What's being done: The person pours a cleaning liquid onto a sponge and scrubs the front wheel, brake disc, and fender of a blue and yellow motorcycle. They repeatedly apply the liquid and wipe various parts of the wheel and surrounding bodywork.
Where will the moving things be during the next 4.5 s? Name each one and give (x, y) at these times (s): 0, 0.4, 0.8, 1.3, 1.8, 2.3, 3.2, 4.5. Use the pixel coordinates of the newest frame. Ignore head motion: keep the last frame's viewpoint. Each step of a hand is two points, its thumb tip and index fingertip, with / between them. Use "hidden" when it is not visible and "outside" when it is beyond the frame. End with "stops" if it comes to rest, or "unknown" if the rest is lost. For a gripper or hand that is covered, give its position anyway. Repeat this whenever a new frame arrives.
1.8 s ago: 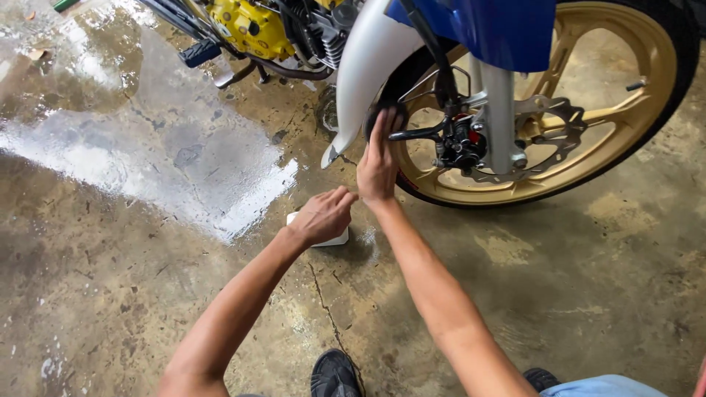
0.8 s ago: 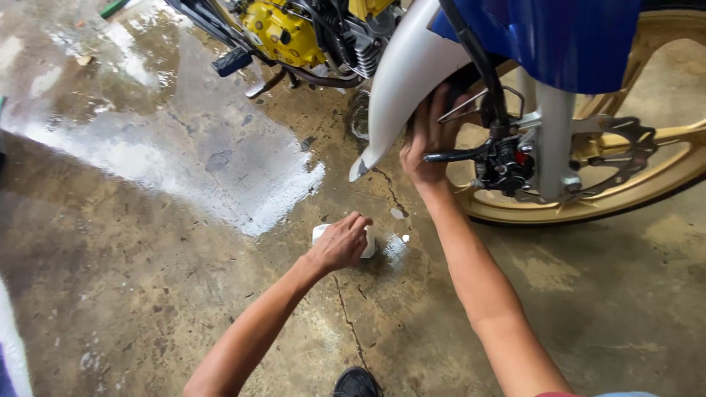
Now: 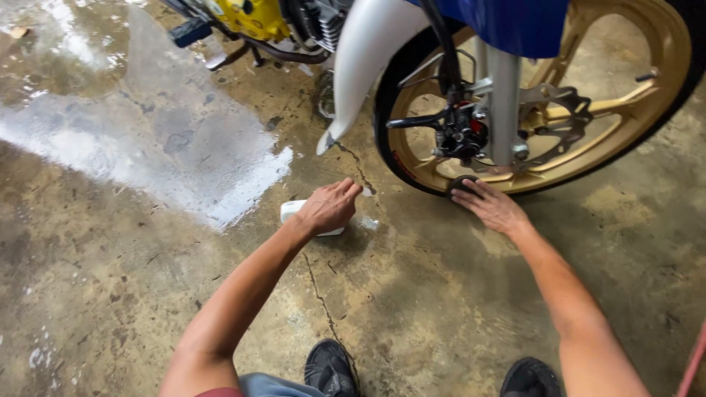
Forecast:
round black sponge: (463, 187) (581, 178) (698, 68) outside outside (659, 5) (430, 199) (401, 200)
white plastic jug of cleaning liquid: (309, 218) (309, 218) (309, 218) (309, 218) (309, 218) (309, 218) (309, 218) (353, 211)
left hand: (352, 206)/(353, 198) (378, 206)/(386, 198) (392, 206)/(400, 196) (385, 207)/(390, 202) (378, 208)/(383, 203) (380, 207)/(384, 202) (324, 226)/(313, 195) (361, 186)/(355, 186)
right hand: (482, 206)/(452, 196) (589, 204)/(569, 181) (682, 77)/outside (520, 16)/outside (498, 36)/(492, 8) (656, 28)/outside (437, 197)/(432, 184) (399, 197)/(399, 192)

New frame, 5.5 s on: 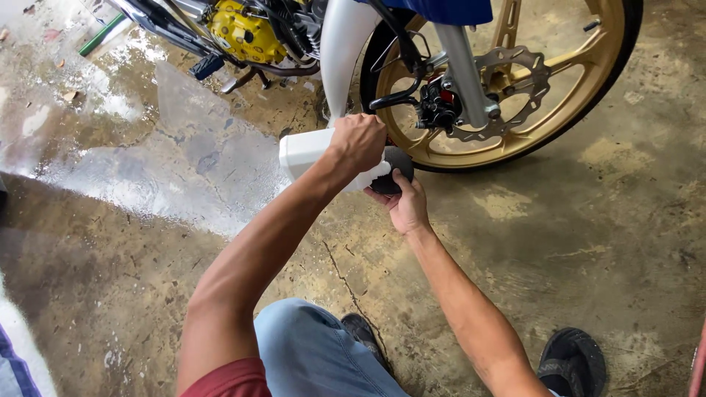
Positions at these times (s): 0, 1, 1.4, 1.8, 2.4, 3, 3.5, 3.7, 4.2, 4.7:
round black sponge: (393, 171) (501, 152) (643, 74) outside outside outside outside outside outside (549, 1)
white plastic jug of cleaning liquid: (325, 158) (419, 176) (538, 134) (610, 155) (619, 89) (597, 63) (569, 36) (545, 36) (553, 44) (553, 44)
left hand: (372, 142)/(365, 140) (423, 130)/(412, 128) (535, 102)/(521, 103) (611, 127)/(586, 126) (646, 92)/(612, 103) (630, 59)/(612, 73) (602, 28)/(585, 33) (584, 30)/(577, 35) (633, 72)/(615, 68) (631, 133)/(607, 128)
right hand: (394, 167)/(390, 168) (505, 147)/(493, 140) (654, 68)/(630, 66) outside outside outside outside outside (545, 6)/(539, 12) outside/(536, 7)

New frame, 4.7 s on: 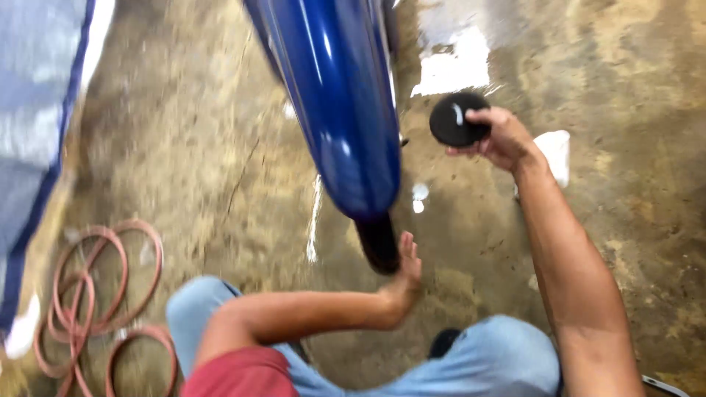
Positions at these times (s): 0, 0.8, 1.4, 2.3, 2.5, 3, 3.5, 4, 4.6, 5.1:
round black sponge: (460, 119) (258, 103) (213, 99) (244, 103) (234, 113) (245, 102) (230, 83) (212, 138) (215, 124) (207, 195)
left hand: (409, 270)/(417, 253) (272, 253)/(278, 224) (221, 200)/(187, 177) (214, 217)/(194, 192) (214, 214)/(193, 190) (211, 211)/(189, 189) (192, 205)/(178, 188) (179, 199)/(188, 187) (179, 207)/(194, 198) (195, 226)/(217, 217)
right hand: (467, 117)/(456, 115) (254, 105)/(260, 86) (235, 107)/(197, 92) (270, 113)/(236, 99) (251, 119)/(213, 109) (262, 133)/(231, 105) (266, 109)/(214, 77) (248, 146)/(199, 134) (246, 138)/(211, 138) (223, 210)/(197, 205)

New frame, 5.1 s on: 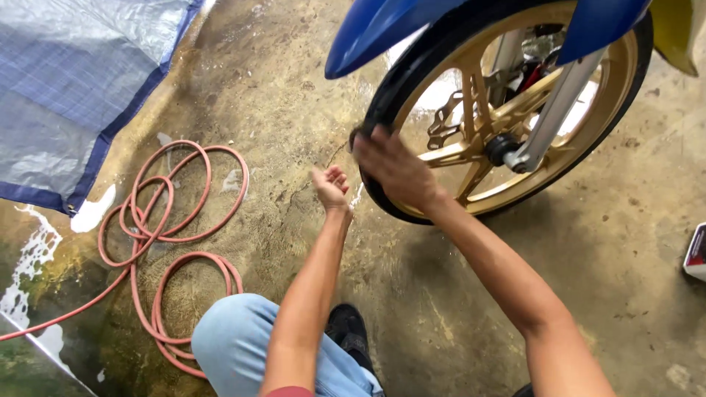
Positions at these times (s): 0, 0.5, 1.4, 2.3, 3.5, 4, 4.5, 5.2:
round black sponge: (366, 141) (424, 222) (434, 48) (390, 87) (499, 10) (373, 124) outside (365, 143)
left hand: (312, 170)/(335, 168) (350, 209)/(369, 213) (429, 217)/(411, 208) (402, 186)/(374, 172) (425, 205)/(392, 204) (407, 193)/(380, 191) (429, 97)/(395, 57) (339, 102)/(339, 90)
right hand: (375, 163)/(351, 148) (444, 237)/(426, 232) (426, 75)/(411, 54) (410, 108)/(377, 95) (495, 52)/outside (418, 128)/(362, 133) (549, 17)/outside (395, 149)/(356, 142)

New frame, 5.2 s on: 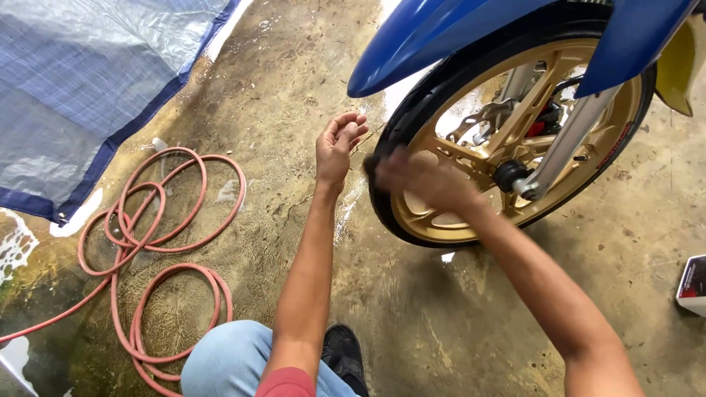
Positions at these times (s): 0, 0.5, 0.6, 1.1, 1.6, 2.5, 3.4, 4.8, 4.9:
round black sponge: (381, 165) (554, 29) (548, 30) (432, 101) (385, 222) (524, 42) (378, 218) (402, 131) (383, 172)
left hand: (355, 125)/(355, 113) (371, 132)/(373, 121) (374, 131)/(376, 120) (360, 130)/(362, 117) (351, 132)/(352, 120) (375, 224)/(367, 216) (429, 233)/(409, 222) (341, 135)/(358, 112) (343, 132)/(359, 119)
right hand: (410, 173)/(372, 165) (521, 41)/(552, 4) (520, 47)/(538, 10) (400, 137)/(399, 113) (394, 245)/(373, 237) (511, 64)/(509, 30) (386, 226)/(365, 221) (378, 161)/(372, 144) (371, 199)/(359, 186)

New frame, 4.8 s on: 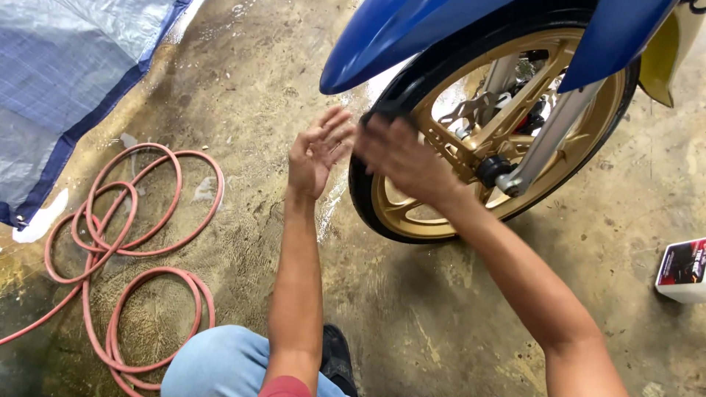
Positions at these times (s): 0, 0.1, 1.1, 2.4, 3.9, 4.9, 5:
round black sponge: (386, 126) (367, 170) (482, 44) (516, 38) (518, 26) (454, 65) (529, 33)
left hand: (320, 132)/(338, 106) (323, 128)/(340, 113) (337, 134)/(346, 125) (318, 132)/(329, 129) (342, 195)/(360, 200) (419, 231)/(392, 222) (420, 231)/(394, 222)
right hand: (361, 158)/(353, 140) (355, 200)/(341, 186) (452, 58)/(470, 17) (494, 74)/(499, 38) (497, 40)/outside (457, 96)/(424, 78) (526, 60)/(515, 15)

